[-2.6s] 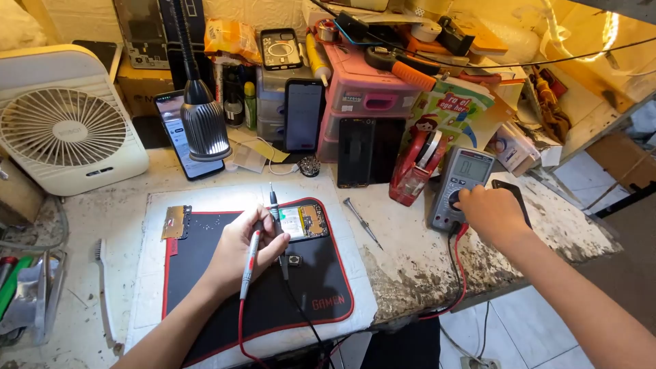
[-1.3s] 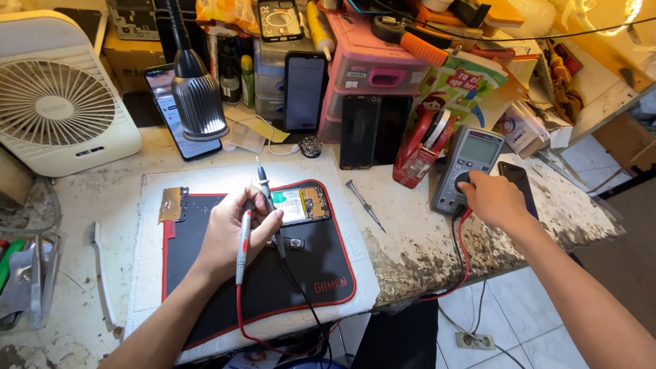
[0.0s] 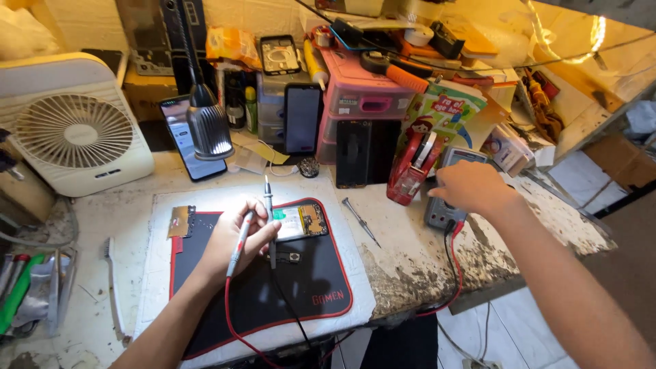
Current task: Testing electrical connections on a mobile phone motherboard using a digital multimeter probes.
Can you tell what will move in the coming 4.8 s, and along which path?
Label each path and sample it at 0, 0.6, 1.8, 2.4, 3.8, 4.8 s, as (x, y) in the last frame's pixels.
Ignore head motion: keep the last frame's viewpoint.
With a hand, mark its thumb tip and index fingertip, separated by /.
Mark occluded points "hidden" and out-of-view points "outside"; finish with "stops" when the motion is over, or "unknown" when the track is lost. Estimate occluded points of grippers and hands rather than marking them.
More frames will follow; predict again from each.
grey test probe with red lead: (239, 246) (220, 255) (210, 242) (209, 243) (212, 236) (212, 238)
grey test probe with black lead: (270, 220) (276, 213) (414, 158) (417, 158) (285, 223) (282, 223)
left hand: (278, 224)/(267, 217) (259, 210)/(273, 213) (249, 201)/(267, 212) (249, 201)/(267, 212) (255, 210)/(257, 202) (255, 211)/(258, 204)
right hand: (430, 194)/(449, 193) (274, 196)/(271, 208) (418, 145)/(413, 154) (419, 145)/(412, 157) (274, 225)/(288, 233) (272, 229)/(288, 234)

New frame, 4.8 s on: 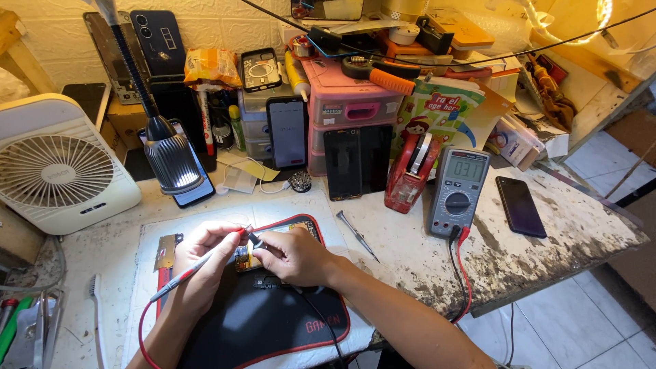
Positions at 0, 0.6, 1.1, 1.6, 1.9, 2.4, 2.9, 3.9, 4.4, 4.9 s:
grey test probe with red lead: (193, 270) (182, 277) (181, 279) (188, 282) (196, 289) (196, 288) (190, 285) (190, 280) stops
grey test probe with black lead: (266, 248) (261, 262) (263, 263) (264, 263) (268, 259) (277, 274) (261, 270) stops
left hand: (237, 238)/(241, 229) (240, 242)/(232, 238) (240, 243)/(235, 234) (240, 244)/(240, 234) (243, 239)/(239, 235) (240, 237)/(248, 252) (226, 231)/(238, 251) stops
right hand: (256, 255)/(273, 260) (250, 265)/(266, 267) (253, 267)/(266, 268) (253, 269)/(264, 268) (255, 263)/(270, 264) (260, 262)/(256, 240) (466, 205)/(498, 193) (453, 225)/(458, 206) (448, 242)/(450, 218) (453, 239)/(452, 216)

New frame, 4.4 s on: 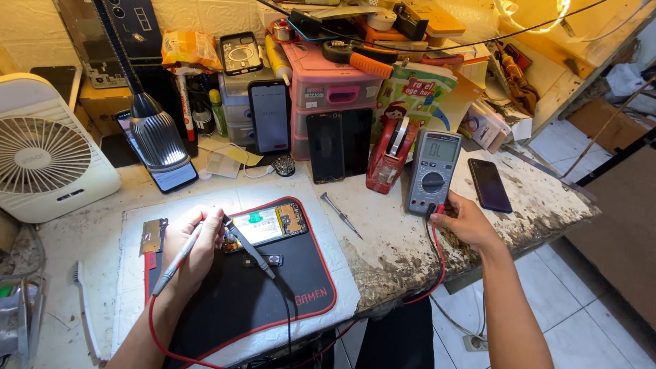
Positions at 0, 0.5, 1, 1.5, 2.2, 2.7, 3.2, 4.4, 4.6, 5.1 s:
grey test probe with red lead: (178, 257) (178, 258) (180, 259) (172, 247) (167, 250) (162, 250) stops
grey test probe with black lead: (249, 248) (249, 249) (251, 251) (233, 224) (246, 223) stops
left hand: (216, 208)/(226, 232) (214, 210)/(226, 232) (220, 212)/(222, 238) (205, 209)/(214, 225) (217, 205)/(218, 210) stops
right hand: (426, 218)/(428, 196) (430, 215)/(429, 194) (440, 205)/(457, 189) (216, 233)/(207, 210) (236, 226)/(226, 201) (238, 230)/(226, 207) (238, 229)/(226, 208) (239, 230)/(227, 207) (239, 230)/(227, 208) (239, 224)/(233, 203)

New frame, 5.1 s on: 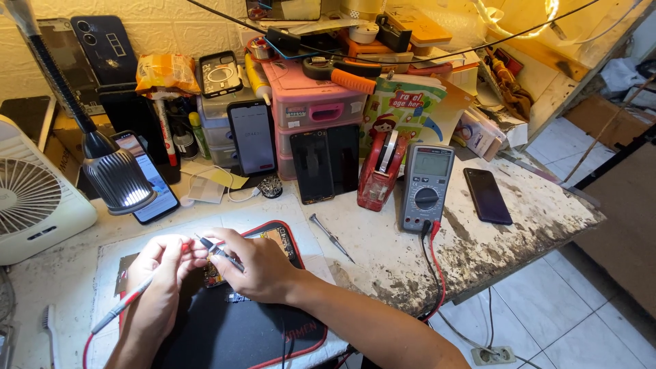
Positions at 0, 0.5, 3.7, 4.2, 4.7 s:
grey test probe with red lead: (131, 297) (199, 309) hidden hidden hidden
grey test probe with black lead: (224, 256) (225, 264) hidden hidden (235, 241)
left hand: (183, 239)/(192, 238) (242, 291)/(244, 286) unknown
right hand: (215, 259)/(208, 237) (222, 264)/(216, 241) outside (185, 276)/(181, 255) (230, 244)/(221, 240)

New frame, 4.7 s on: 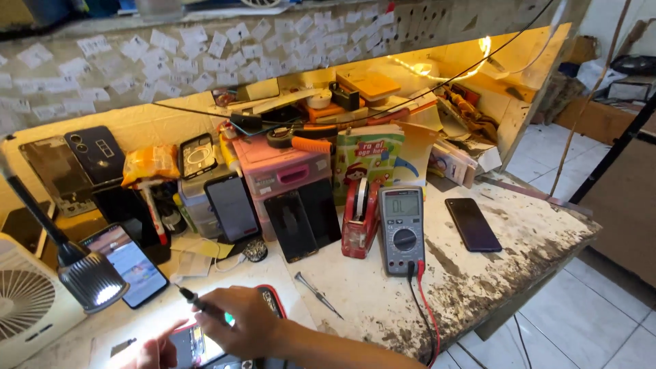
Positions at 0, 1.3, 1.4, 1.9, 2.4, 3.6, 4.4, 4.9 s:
grey test probe with red lead: hidden (104, 366) (106, 364) outside outside outside outside outside
grey test probe with black lead: (207, 309) (204, 320) (204, 319) (202, 317) (209, 312) (274, 322) (296, 359) (295, 359)
right hand: (201, 313)/(194, 309) (204, 320)/(202, 332) (204, 321)/(201, 330) (202, 321)/(206, 324) (209, 314)/(205, 314) (236, 306)/(224, 304) (267, 357)/(263, 355) (265, 359)/(261, 359)

